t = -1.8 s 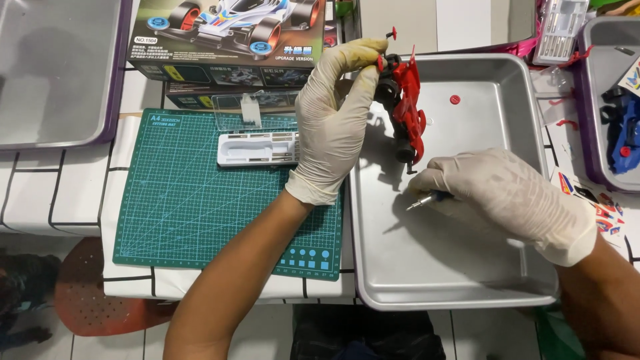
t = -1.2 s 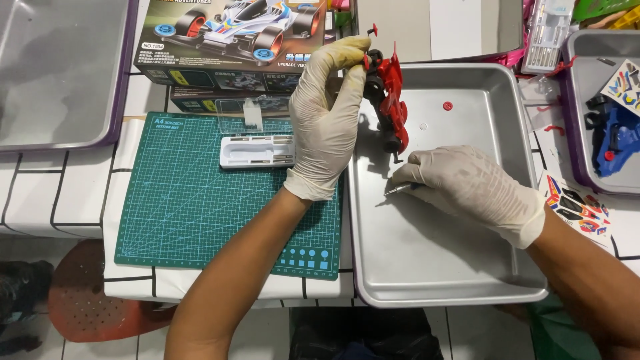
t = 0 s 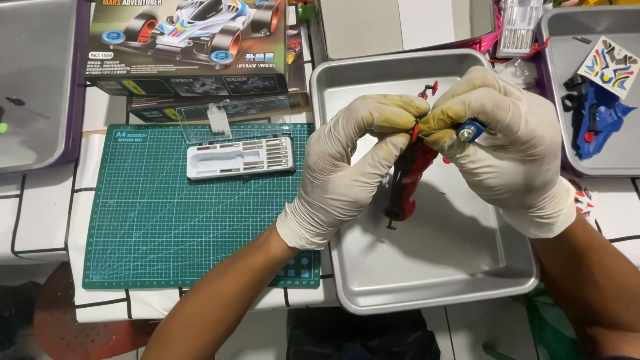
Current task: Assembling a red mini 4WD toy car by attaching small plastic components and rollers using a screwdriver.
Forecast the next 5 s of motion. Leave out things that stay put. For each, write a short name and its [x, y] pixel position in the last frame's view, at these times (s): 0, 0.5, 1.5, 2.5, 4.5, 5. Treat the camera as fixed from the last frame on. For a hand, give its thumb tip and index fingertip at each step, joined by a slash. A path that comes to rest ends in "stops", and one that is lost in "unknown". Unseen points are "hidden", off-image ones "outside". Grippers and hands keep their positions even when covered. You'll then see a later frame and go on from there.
red mini 4WD toy car: [412, 165] [413, 166] [417, 166] [412, 172] [403, 207] [405, 207]
left hand: [403, 137]/[411, 126] [406, 142]/[416, 129] [414, 146]/[422, 135] [413, 146]/[421, 136] [381, 142]/[382, 119] [379, 144]/[382, 118]

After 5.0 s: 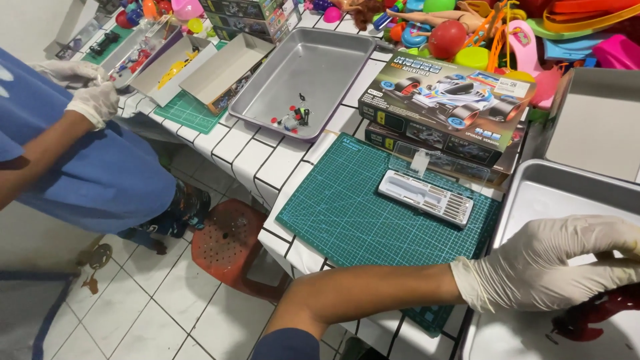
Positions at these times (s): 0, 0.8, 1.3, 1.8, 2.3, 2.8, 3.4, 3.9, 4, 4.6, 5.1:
red mini 4WD toy car: [598, 312] [628, 276] [609, 246] [580, 215] [586, 221] [589, 232] [605, 237] [619, 246] [619, 247] [621, 249] [624, 240]
blue-handled screwdriver: hidden outside outside [574, 353] [637, 314] outside outside outside outside outside outside
left hand: [598, 245]/[612, 227] [630, 244]/outside [597, 200]/[612, 193] [569, 168]/[583, 159] [583, 186]/[602, 179] [589, 197]/[607, 181] [599, 216]/[629, 191] [612, 226]/outside [610, 228]/outside [595, 240]/outside [625, 254]/outside

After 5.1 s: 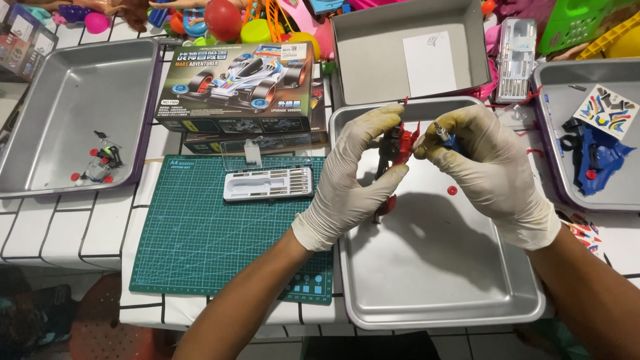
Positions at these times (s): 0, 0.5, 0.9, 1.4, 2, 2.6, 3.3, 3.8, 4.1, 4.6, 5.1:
red mini 4WD toy car: [395, 158] [405, 208] [408, 194] [406, 188] [405, 186] [407, 185] [408, 187] [409, 187] [406, 186] [391, 164] [388, 159]
blue-handled screwdriver: [448, 140] [470, 138] [462, 141] [466, 141] [466, 141] [466, 145] [468, 143] [467, 143] [467, 140] [458, 147] [459, 155]
left hand: [402, 167]/[395, 121] [414, 180]/[422, 145] [412, 185]/[426, 148] [419, 187]/[425, 146] [416, 184]/[423, 143] [417, 186]/[426, 145] [418, 187]/[428, 144] [418, 187]/[428, 144] [413, 186]/[424, 143] [394, 162]/[391, 119] [394, 163]/[390, 118]
right hand: [431, 151]/[440, 134] [444, 149]/[452, 125] [439, 153]/[449, 123] [443, 156]/[454, 130] [448, 153]/[458, 128] [442, 155]/[456, 132] [445, 154]/[456, 133] [445, 154]/[452, 137] [446, 153]/[451, 133] [439, 147]/[440, 128] [436, 153]/[437, 127]

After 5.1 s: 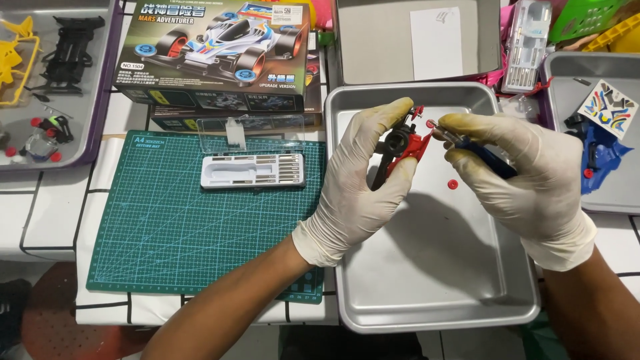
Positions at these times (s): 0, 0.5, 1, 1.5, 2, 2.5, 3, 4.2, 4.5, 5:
left hand: [405, 157]/[406, 105] [409, 157]/[412, 106] [409, 160]/[412, 107] [407, 164]/[415, 109] stops
right hand: [450, 147]/[457, 119] [449, 145]/[458, 120] [448, 143]/[458, 119] [451, 143]/[461, 119] [452, 145]/[456, 119] [467, 142]/[455, 121] [450, 149]/[467, 129] [457, 148]/[481, 120] [447, 141]/[473, 123] [460, 138]/[466, 120]

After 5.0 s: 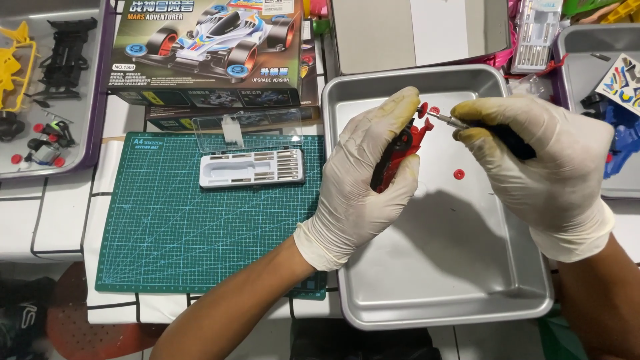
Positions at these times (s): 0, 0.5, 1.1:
right hand: [462, 127]/[468, 108] [449, 129]/[467, 112] [456, 138]/[480, 105]

